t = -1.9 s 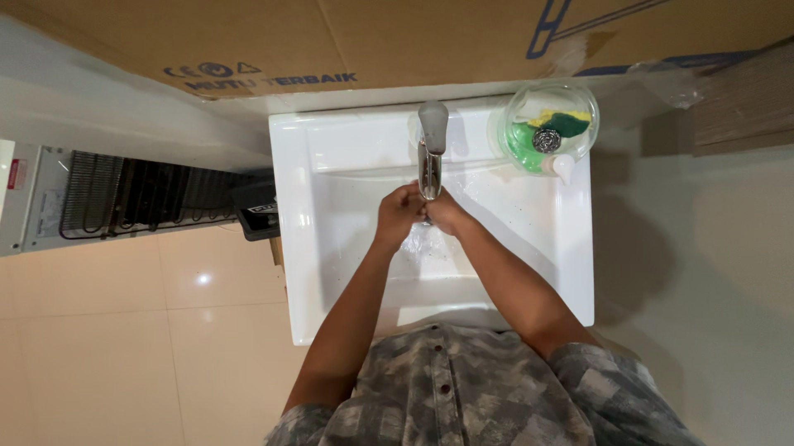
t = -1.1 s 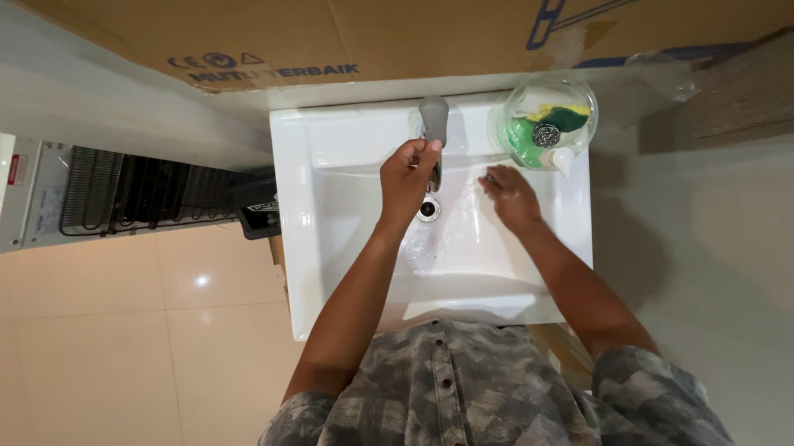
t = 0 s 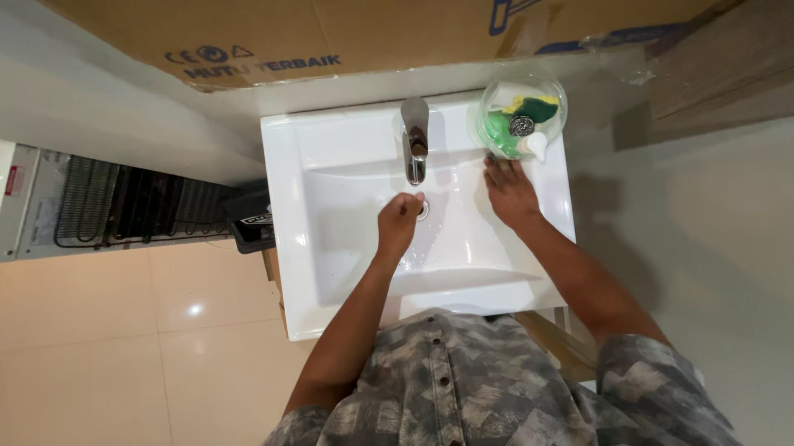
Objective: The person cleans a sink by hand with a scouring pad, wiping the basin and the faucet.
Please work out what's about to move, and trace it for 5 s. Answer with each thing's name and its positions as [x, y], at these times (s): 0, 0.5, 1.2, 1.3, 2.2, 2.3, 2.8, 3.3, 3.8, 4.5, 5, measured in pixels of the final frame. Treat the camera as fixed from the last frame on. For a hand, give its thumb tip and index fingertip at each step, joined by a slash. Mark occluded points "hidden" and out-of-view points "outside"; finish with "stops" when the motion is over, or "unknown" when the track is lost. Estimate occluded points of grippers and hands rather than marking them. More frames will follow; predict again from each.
gray scouring pad: [491, 162] [472, 229] [459, 225] [461, 234] [479, 260] [492, 260] [465, 269] [474, 250] [444, 262] [457, 264] [429, 244]
left hand: [418, 194]/[414, 210] [434, 239]/[431, 236] [437, 256]/[434, 246] [437, 259]/[435, 249] [424, 267]/[418, 255] [423, 269]/[416, 257] [424, 269]/[418, 256] [434, 267]/[429, 255] [427, 268]/[423, 255] [408, 271]/[405, 260] [387, 270]/[390, 256]
right hand: [492, 187]/[487, 172] [488, 249]/[470, 235] [466, 245]/[457, 222] [472, 252]/[459, 235] [491, 262]/[471, 259] [504, 267]/[487, 266] [474, 276]/[461, 273] [477, 258]/[474, 242] [447, 276]/[444, 253] [467, 270]/[458, 254] [435, 249]/[433, 230]

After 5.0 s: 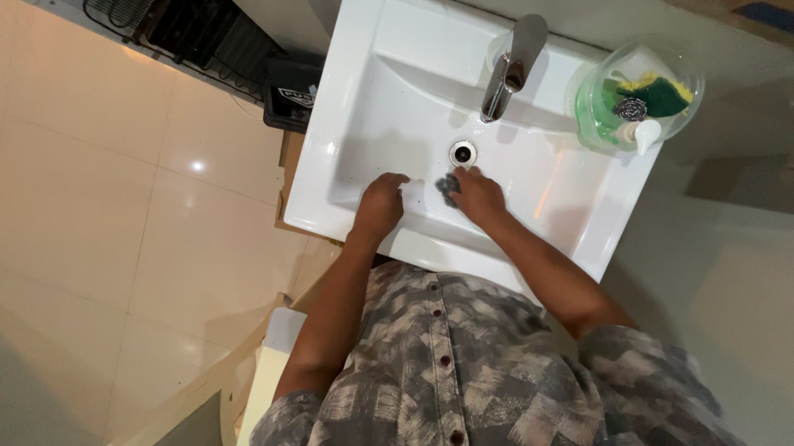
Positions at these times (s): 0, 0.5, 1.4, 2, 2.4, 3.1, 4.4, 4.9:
gray scouring pad: [448, 187] [414, 205] [428, 208] [441, 192] [426, 208] [351, 177] [376, 168] [403, 102]
left hand: [396, 193]/[406, 180] [374, 191]/[389, 179] [378, 190]/[387, 179] [368, 200]/[376, 182] [360, 203]/[369, 184] [305, 182]/[321, 168] [332, 145]/[349, 126] [347, 135]/[362, 119]
right hand: [451, 195]/[457, 175] [423, 217]/[412, 201] [439, 215]/[433, 202] [448, 203]/[441, 185] [437, 223]/[426, 207] [351, 190]/[351, 171] [371, 188]/[374, 159] [394, 126]/[404, 100]

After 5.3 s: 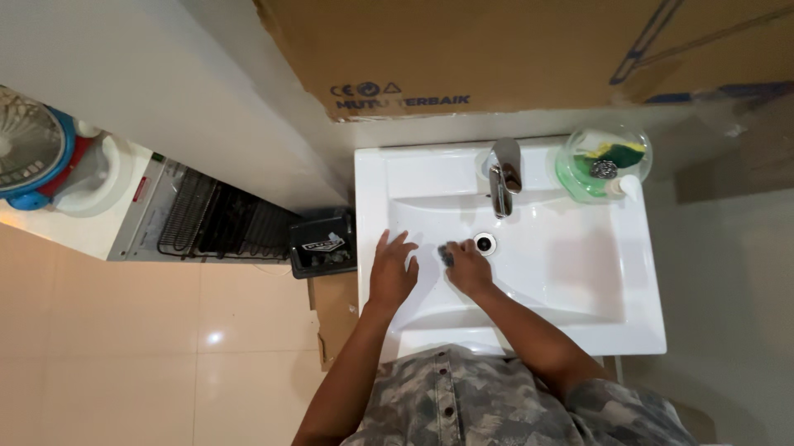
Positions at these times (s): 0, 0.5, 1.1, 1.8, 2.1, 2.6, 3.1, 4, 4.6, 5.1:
gray scouring pad: [447, 254] [491, 237] [492, 225] [478, 224] [490, 239] [476, 225] [486, 236] [412, 234] [429, 237] [385, 234]
chrome faucet lever: [509, 159] [509, 159] [503, 147] [503, 146] [503, 146] [503, 146] [505, 155] [491, 172] stops
left hand: [413, 258]/[415, 246] [489, 220]/[490, 202] [509, 173]/[504, 175] [471, 184]/[474, 191] [482, 211]/[487, 210] [476, 183]/[479, 204] [513, 180]/[502, 198] [387, 266]/[385, 245] [382, 275]/[384, 252] [374, 271]/[378, 251]
right hand: [450, 270]/[449, 249] [492, 241]/[489, 229] [491, 207]/[484, 205] [472, 209]/[478, 225] [491, 221]/[484, 228] [470, 201]/[475, 218] [479, 221]/[478, 226] [414, 247]/[415, 224] [434, 266]/[432, 235] [391, 259]/[385, 228]

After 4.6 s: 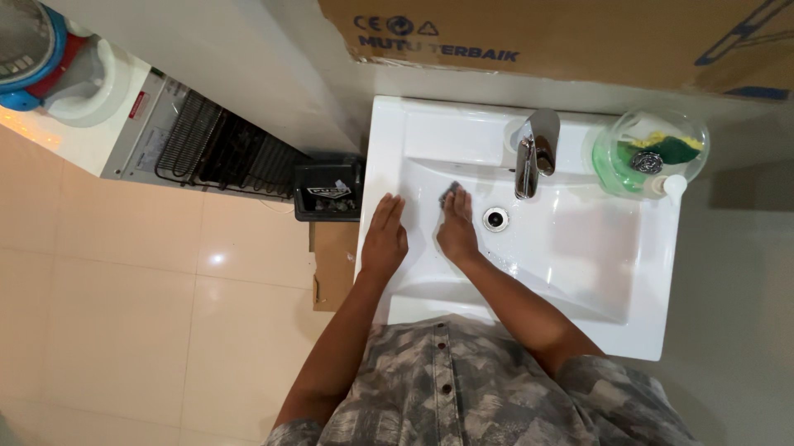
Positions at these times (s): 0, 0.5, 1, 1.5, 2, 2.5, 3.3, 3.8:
gray scouring pad: [449, 195] [405, 184] [440, 200] [414, 213] [420, 211] [441, 232] [408, 243] [449, 243]
left hand: [396, 226]/[401, 202] [388, 220]/[396, 200] [387, 218]/[399, 203] [389, 217]/[399, 202] [385, 228]/[399, 214] [382, 243]/[395, 230] stops
right hand: [450, 225]/[453, 192] [407, 211]/[405, 177] [443, 231]/[441, 196] [418, 242]/[415, 206] [413, 228]/[417, 197] [447, 247]/[439, 223] [409, 256]/[407, 235] [449, 252]/[455, 236]

